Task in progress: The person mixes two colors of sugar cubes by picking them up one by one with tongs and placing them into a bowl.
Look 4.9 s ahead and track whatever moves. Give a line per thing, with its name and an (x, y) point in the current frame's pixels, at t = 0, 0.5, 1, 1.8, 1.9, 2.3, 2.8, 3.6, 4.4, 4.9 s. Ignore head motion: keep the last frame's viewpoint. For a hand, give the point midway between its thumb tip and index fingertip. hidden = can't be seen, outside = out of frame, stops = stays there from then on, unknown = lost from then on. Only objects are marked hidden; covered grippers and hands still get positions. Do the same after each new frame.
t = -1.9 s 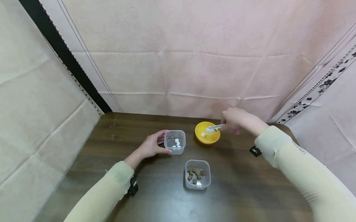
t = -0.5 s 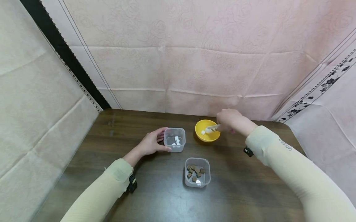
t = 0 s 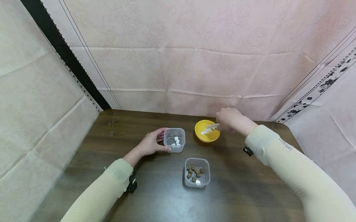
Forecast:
small white tongs: (212, 128) (210, 125) (198, 125) (182, 134) (181, 134) (179, 136) (178, 137) (177, 139) (177, 138) (182, 134)
right hand: (219, 128) (218, 126) (206, 127) (189, 135) (187, 135) (184, 135) (181, 134) (178, 135) (181, 135) (188, 134)

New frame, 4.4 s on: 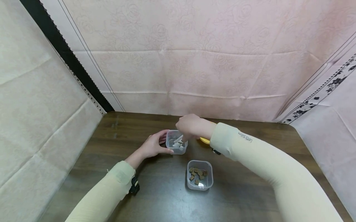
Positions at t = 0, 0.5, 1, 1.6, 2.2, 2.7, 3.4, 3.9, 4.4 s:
small white tongs: (180, 140) (184, 136) (192, 130) (201, 127) (212, 127) (213, 132) (212, 134) (213, 130) (211, 126)
white sugar cube: (176, 146) (179, 141) (185, 135) (193, 132) (205, 131) (206, 135) (206, 138) stops
right hand: (184, 137) (191, 136) (201, 131) (211, 129) (220, 129) (220, 133) (216, 134) (219, 131) (219, 128)

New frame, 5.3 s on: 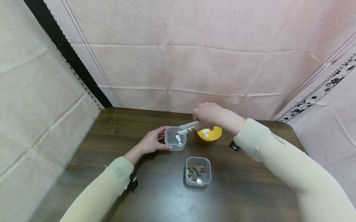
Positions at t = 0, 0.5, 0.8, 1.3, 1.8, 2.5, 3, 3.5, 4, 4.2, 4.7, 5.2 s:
small white tongs: (189, 128) (181, 132) (180, 133) (180, 135) (179, 136) (178, 137) (179, 138) (179, 138) (179, 133) (181, 130) (192, 124) (206, 122)
white sugar cube: (179, 140) (179, 140) (179, 140) hidden hidden hidden (178, 142) (177, 141) (175, 138) (176, 134) (184, 129) (199, 126)
right hand: (198, 128) (188, 130) (185, 130) (183, 131) (181, 133) (181, 133) (181, 134) (181, 135) (184, 133) (188, 131) (200, 126) (215, 124)

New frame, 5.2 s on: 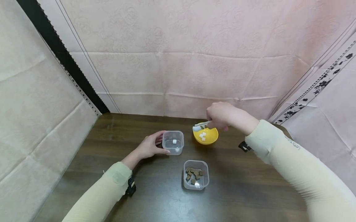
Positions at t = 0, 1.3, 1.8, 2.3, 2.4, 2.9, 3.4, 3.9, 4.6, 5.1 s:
small white tongs: (202, 125) (208, 134) (209, 132) (204, 125) (201, 126) (189, 132) (179, 137) (177, 139) stops
white sugar cube: (196, 129) (204, 137) stops
right hand: (211, 127) (213, 134) (217, 131) (213, 126) (211, 126) (197, 132) (186, 137) (180, 135) stops

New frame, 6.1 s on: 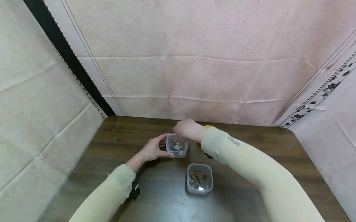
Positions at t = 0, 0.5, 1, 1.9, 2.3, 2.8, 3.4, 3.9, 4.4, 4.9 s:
small white tongs: (179, 145) (180, 140) (190, 134) (215, 132) (218, 132) (216, 136) (215, 139) (215, 133) (205, 128) (190, 134)
white sugar cube: (177, 147) (176, 143) (184, 138) (208, 135) (211, 135) (211, 140) stops
right hand: (181, 141) (185, 138) (198, 136) (224, 133) (226, 135) (223, 137) (222, 138) (221, 134) (214, 129) (198, 135)

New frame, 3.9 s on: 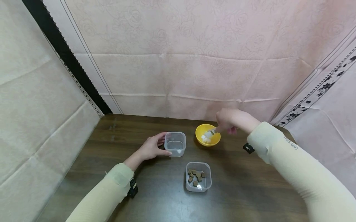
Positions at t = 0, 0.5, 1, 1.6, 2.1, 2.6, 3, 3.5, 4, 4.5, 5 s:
small white tongs: (213, 131) (204, 126) (189, 133) (181, 140) (181, 143) (180, 146) (180, 147) (180, 144) (182, 136) (194, 132) (208, 131)
white sugar cube: (179, 151) (179, 151) (179, 151) (179, 151) (179, 151) (179, 151) (179, 151) (177, 148) (178, 141) (187, 136) (202, 134)
right hand: (220, 132) (213, 128) (197, 134) (187, 136) (185, 137) (183, 141) (182, 142) (183, 140) (189, 136) (201, 133) (216, 132)

